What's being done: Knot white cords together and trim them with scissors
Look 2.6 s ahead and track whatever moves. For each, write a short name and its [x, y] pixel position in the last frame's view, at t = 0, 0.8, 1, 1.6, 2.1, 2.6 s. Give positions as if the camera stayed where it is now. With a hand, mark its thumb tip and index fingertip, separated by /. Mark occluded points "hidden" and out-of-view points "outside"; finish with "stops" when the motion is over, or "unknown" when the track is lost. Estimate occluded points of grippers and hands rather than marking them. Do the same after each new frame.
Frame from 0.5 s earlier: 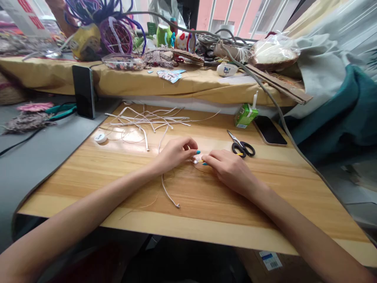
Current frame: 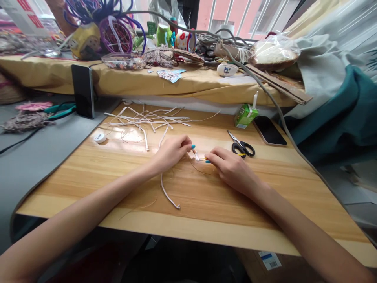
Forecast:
yellow-handled crochet hook: [206, 160] [201, 160] [222, 157] [201, 155] stops
right hand: [213, 159]/[204, 161] [207, 161]/[206, 163] [205, 160]/[204, 158] [201, 158]/[199, 154] [203, 157]/[202, 156] [206, 156]/[204, 159]

